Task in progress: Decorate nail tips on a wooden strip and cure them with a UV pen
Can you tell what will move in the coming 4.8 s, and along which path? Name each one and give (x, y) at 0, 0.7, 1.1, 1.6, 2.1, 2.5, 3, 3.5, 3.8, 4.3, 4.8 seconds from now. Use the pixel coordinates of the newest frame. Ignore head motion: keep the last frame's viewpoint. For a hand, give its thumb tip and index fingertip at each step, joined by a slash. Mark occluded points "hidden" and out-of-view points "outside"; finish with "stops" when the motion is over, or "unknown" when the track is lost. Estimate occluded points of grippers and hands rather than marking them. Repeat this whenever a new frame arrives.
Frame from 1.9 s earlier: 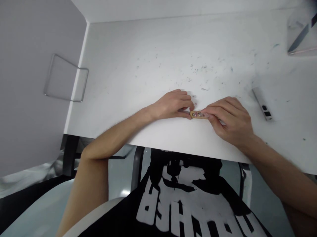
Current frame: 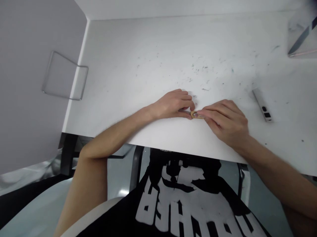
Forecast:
right hand: (203, 115)/(198, 115) (204, 114)/(199, 114) (203, 114)/(199, 114) (203, 115)/(198, 115) (204, 113)/(200, 114) (208, 112)/(203, 113) (210, 113)/(205, 113) (206, 117)/(204, 116) (205, 117)/(201, 117) (208, 114)/(202, 114) (205, 117)/(202, 118)

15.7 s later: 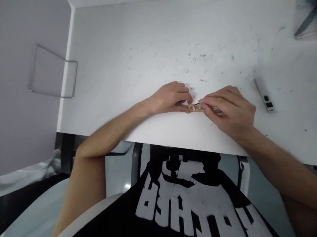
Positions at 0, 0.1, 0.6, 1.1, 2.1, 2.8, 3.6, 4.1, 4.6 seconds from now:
small thin metal stick: (197, 104) (197, 103) (218, 90) (220, 86) (218, 85) (230, 81) (246, 76) (213, 92) (204, 100)
left hand: (193, 113)/(189, 105) (193, 113)/(189, 106) (191, 112)/(189, 105) (189, 109)/(187, 104) (187, 110)/(186, 104) (186, 111)/(184, 105) (185, 111)/(183, 104) (185, 111)/(184, 104) (188, 111)/(185, 104)
right hand: (205, 105)/(199, 105) (206, 105)/(200, 104) (230, 91)/(220, 89) (229, 83)/(223, 84) (225, 86)/(214, 87) (239, 79)/(232, 83) (253, 72)/(242, 77) (218, 88)/(214, 93) (215, 101)/(208, 102)

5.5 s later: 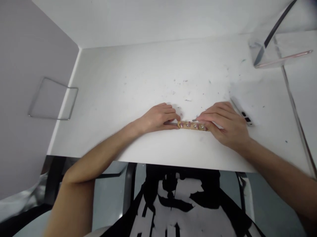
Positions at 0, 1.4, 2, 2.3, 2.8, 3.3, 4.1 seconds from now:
right hand: (203, 120)/(197, 123) (201, 120)/(196, 122) (201, 119)/(197, 122) (200, 120)/(196, 122) (200, 121)/(196, 124) stops

